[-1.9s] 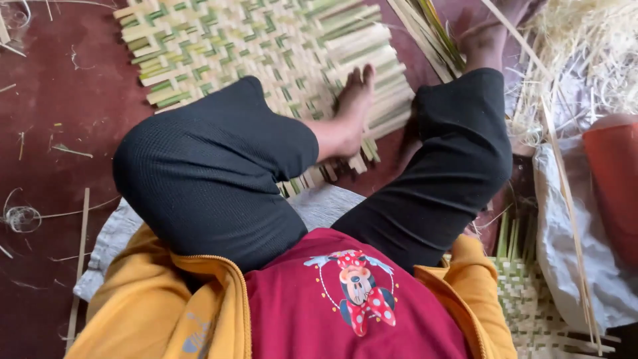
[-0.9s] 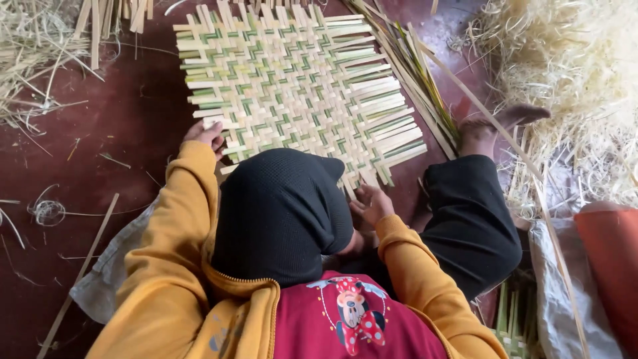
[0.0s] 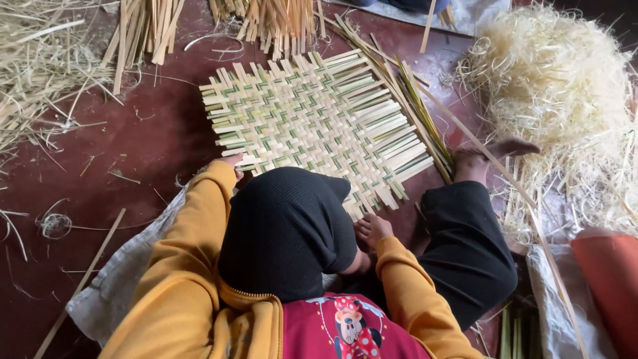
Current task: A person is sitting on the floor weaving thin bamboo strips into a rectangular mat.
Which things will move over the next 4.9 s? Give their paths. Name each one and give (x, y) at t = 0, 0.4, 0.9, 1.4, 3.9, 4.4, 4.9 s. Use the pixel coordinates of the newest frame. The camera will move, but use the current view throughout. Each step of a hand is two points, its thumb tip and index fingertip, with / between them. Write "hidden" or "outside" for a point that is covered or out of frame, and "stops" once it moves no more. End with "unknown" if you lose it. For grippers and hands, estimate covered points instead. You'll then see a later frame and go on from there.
woven bamboo mat: (307, 135) (298, 148) (304, 189) (292, 179) (327, 165) stops
left hand: (239, 152)/(235, 164) (264, 168)/(246, 164) (395, 234)/(395, 184) (231, 212)/(213, 210) unknown
right hand: (366, 211)/(364, 217) (383, 201)/(389, 202) (418, 217)/(425, 209) (360, 256)/(364, 251) (302, 132)/(297, 111) (301, 131)/(296, 113) (305, 135)/(299, 124)

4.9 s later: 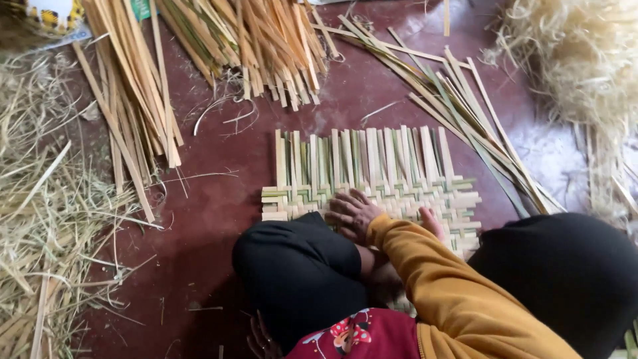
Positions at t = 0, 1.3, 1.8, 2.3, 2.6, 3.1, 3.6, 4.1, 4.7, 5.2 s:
bundle of bamboo strips: (469, 125) (469, 125) (437, 100) (469, 96) (516, 86) (513, 85) (487, 95) stops
green bamboo strip: hidden hidden hidden (407, 128) (407, 128) (407, 128) (407, 128) (388, 108) (417, 109) (334, 180)
right hand: (338, 231)/(324, 216) (478, 168)/(519, 145) (478, 164)/(493, 157) (512, 153)/(510, 137) (533, 98)/(528, 84) (525, 106)/(520, 72) (494, 128)/(497, 97) (430, 160)/(432, 156) (448, 143)/(445, 145) (419, 173)/(422, 172)

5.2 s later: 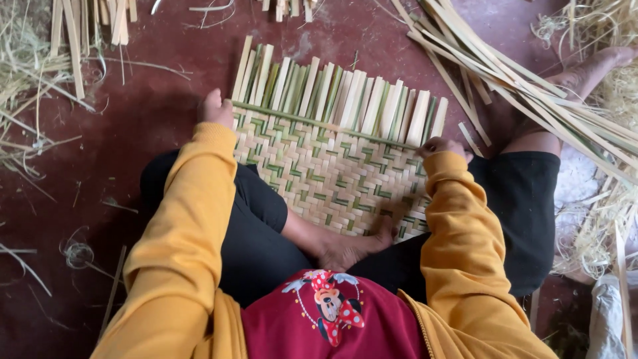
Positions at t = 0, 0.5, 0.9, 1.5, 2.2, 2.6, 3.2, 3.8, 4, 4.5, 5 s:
green bamboo strip: (327, 126) (323, 109) (334, 110) (336, 110) (330, 114) (330, 117) (331, 118) (332, 119) stops
left hand: (231, 98)/(217, 89) (220, 88)/(221, 81) (236, 90)/(233, 85) (236, 84)/(231, 66) (324, 136)/(312, 105) (329, 141)/(319, 109) (328, 141)/(319, 110) (327, 143)/(319, 111) (327, 145)/(319, 113) stops
right hand: (420, 151)/(423, 150) (414, 142)/(423, 138) (388, 145)/(399, 130) (365, 151)/(380, 130) (365, 149)/(378, 130) (365, 150)/(379, 132) (363, 150)/(376, 132) (366, 150)/(377, 132) (366, 151)/(377, 132) (366, 146)/(371, 130) (557, 111)/(557, 102)

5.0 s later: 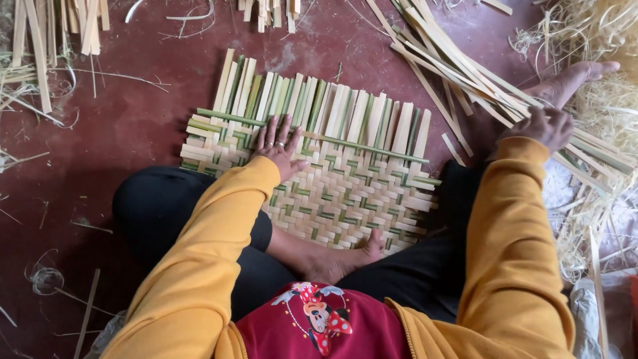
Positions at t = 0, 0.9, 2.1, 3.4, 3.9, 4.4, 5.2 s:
green bamboo strip: (313, 136) (313, 136) (315, 187) stops
pale yellow bamboo strip: hidden (498, 101) (338, 130) (279, 104) (352, 59) (269, 30) (282, 41)
left hand: (304, 161)/(297, 124) (302, 159)/(296, 123) (279, 163)/(282, 162) (237, 104)/(238, 93) (241, 93)/(238, 85) (255, 94)/(250, 75) (265, 107)/(267, 89)
right hand: (523, 121)/(523, 113) (521, 120)/(524, 121) (368, 141)/(361, 132) (306, 129)/(313, 123) (359, 123)/(366, 120) (277, 64)/(275, 54) (287, 83)/(279, 71)

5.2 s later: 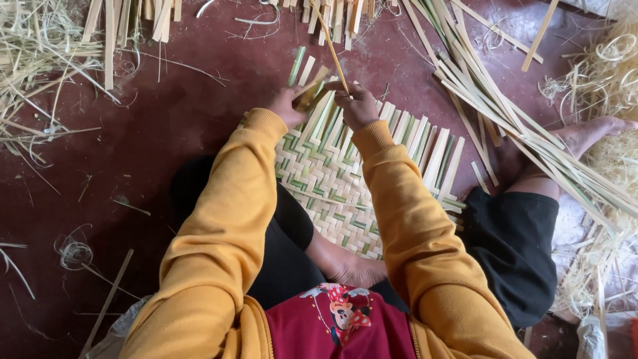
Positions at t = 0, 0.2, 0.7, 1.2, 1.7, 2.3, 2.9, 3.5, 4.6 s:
pale yellow bamboo strip: (335, 58) (354, 69) (347, 69) (322, 77) (366, 145) (374, 156) (361, 152) stops
left hand: (305, 117)/(308, 100) (313, 123)/(311, 108) (325, 119)/(317, 106) (314, 140)/(322, 132) (299, 156)/(327, 147) (268, 112)/(265, 67) (246, 104)/(246, 103) (249, 99)/(255, 91) (273, 128)/(288, 110)
right hand: (332, 98)/(326, 85) (342, 93)/(342, 71) (339, 94)/(342, 90) (349, 117)/(352, 104) (392, 156)/(391, 151) (381, 161)/(377, 153) (378, 162)/(378, 157) (377, 160)/(373, 153) (311, 150)/(302, 127)

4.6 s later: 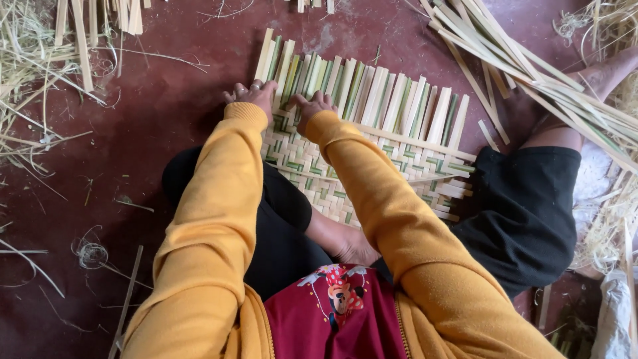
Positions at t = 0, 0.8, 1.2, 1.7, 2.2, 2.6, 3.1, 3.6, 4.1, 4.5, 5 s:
pale yellow bamboo strip: (354, 127) (347, 126) (338, 131) (355, 141) (354, 171) (355, 165) (355, 163) (333, 79) (344, 141) (342, 145) (346, 138)
left hand: (259, 111)/(272, 90) (266, 120)/(275, 92) (304, 130)/(322, 122) (316, 133)/(321, 131) (314, 136)/(320, 137) (314, 135)/(321, 133) (313, 134)/(320, 130) (313, 125)/(315, 120) (307, 130)/(318, 105) (303, 128)/(311, 106) (335, 140)/(350, 128)
right hand: (301, 130)/(289, 107) (307, 162)/(295, 131) (301, 202)/(294, 195) (324, 168)/(329, 156) (344, 74)/(345, 65) (341, 73)/(343, 68) (333, 88)/(335, 75) (314, 129)/(322, 127) (344, 141)/(337, 124) (348, 150)/(334, 140) (332, 177)/(323, 162)

